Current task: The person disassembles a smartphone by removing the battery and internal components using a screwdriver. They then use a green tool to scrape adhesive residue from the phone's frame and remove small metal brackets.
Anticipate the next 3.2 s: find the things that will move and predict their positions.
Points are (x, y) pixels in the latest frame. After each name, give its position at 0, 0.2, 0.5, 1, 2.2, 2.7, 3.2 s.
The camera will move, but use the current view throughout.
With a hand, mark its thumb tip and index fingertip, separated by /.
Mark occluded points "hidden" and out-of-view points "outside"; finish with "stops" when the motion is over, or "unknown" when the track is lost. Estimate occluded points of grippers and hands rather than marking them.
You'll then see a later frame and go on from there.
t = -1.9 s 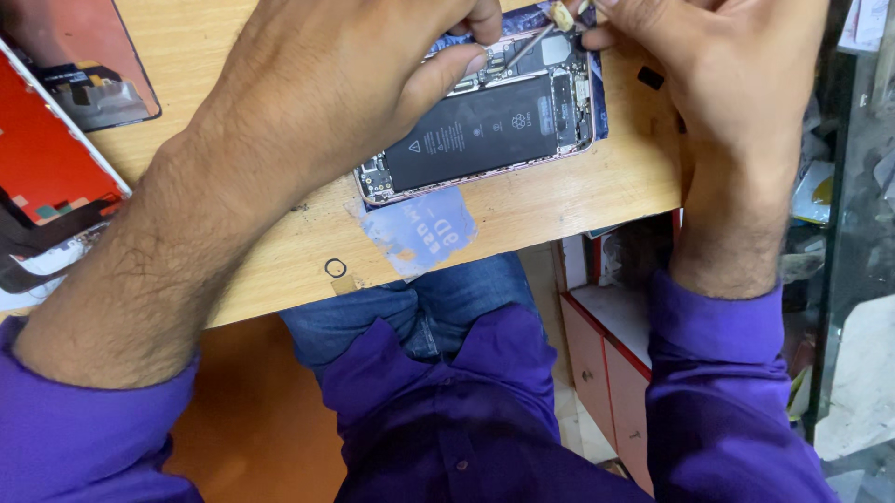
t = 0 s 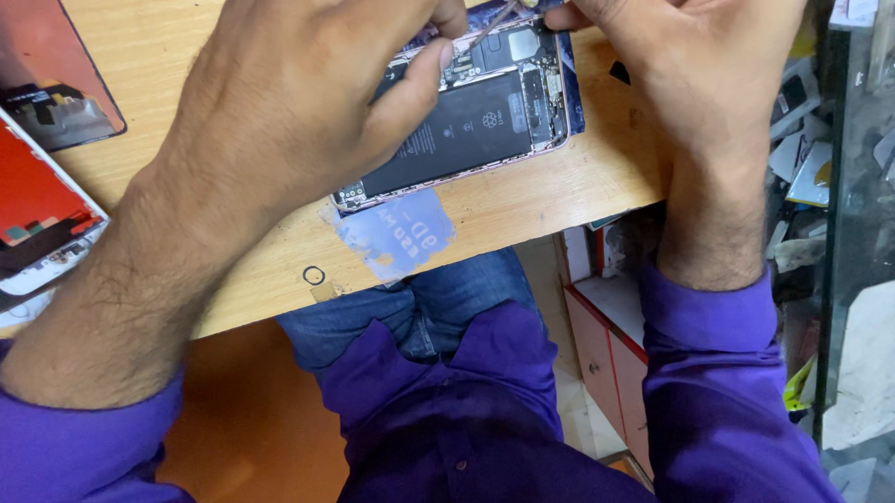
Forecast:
brown-handled screwdriver: (506, 11) (492, 23) (486, 18) (487, 16) (610, 92) (534, 55) (537, 51)
phone logic board: (453, 67) (449, 67) (449, 63) (437, 57) (405, 67) (397, 82) (386, 99)
left hand: (412, 63)/(420, 46) (397, 53)/(416, 37) (409, 69)/(418, 39) (429, 88)/(427, 41) (421, 91)/(382, 41) unknown
right hand: outside outside outside outside outside/(614, 37) (471, 105)/(472, 6) (481, 91)/(496, 11)

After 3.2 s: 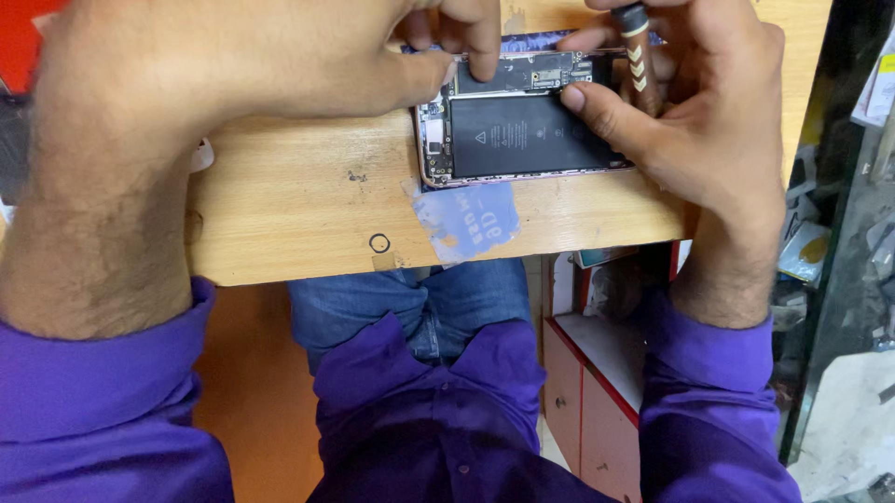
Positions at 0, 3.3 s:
brown-handled screwdriver: (639, 67) (723, 143)
left hand: (451, 62)/(479, 37) outside
right hand: (575, 95)/(619, 25) outside

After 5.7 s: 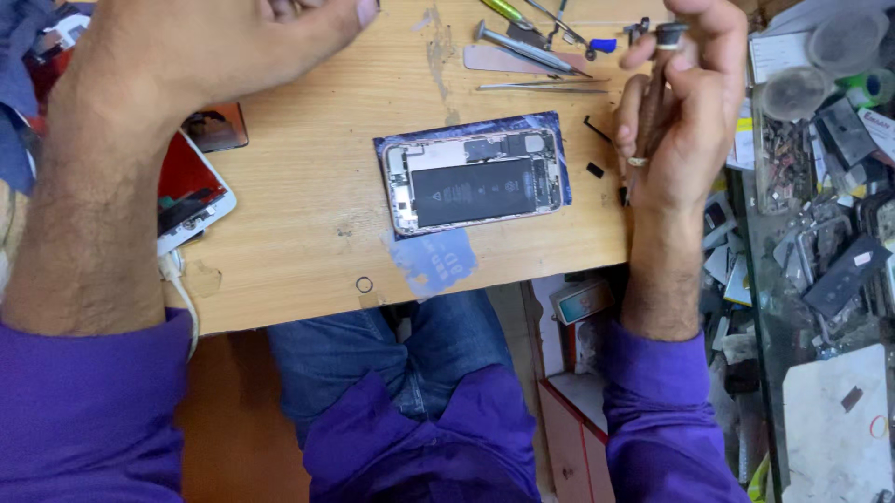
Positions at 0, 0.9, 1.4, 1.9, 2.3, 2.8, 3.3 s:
brown-handled screwdriver: (654, 105) (466, 133) (459, 129) (544, 180) (767, 385) (864, 367) (842, 401)
phone battery: (474, 193) (463, 164) (467, 170) (475, 182) (706, 288) (869, 347) (856, 398)
left hand: (348, 20)/(310, 19) (409, 224)/(414, 89) (407, 221)/(414, 87) (407, 222)/(415, 93) (404, 226)/(402, 106) (387, 206)/(395, 118) (416, 244)/(407, 115)
right hand: (685, 61)/(674, 25) (461, 210)/(454, 128) (471, 204)/(447, 115) (526, 191)/(528, 169) (715, 290)/(778, 321) (868, 366)/(882, 353) (831, 414)/(842, 411)

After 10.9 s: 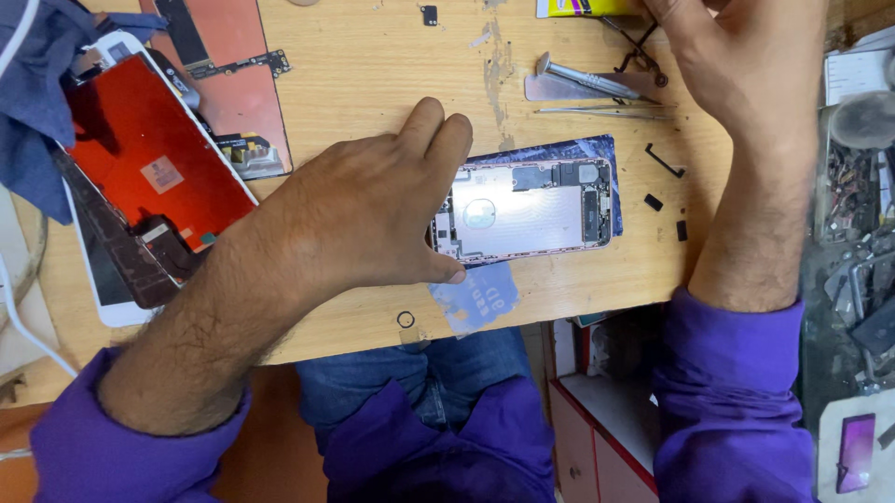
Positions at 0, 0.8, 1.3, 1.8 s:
right hand: outside (681, 25)/(685, 6) (679, 37)/(680, 30) (669, 38)/(671, 38)

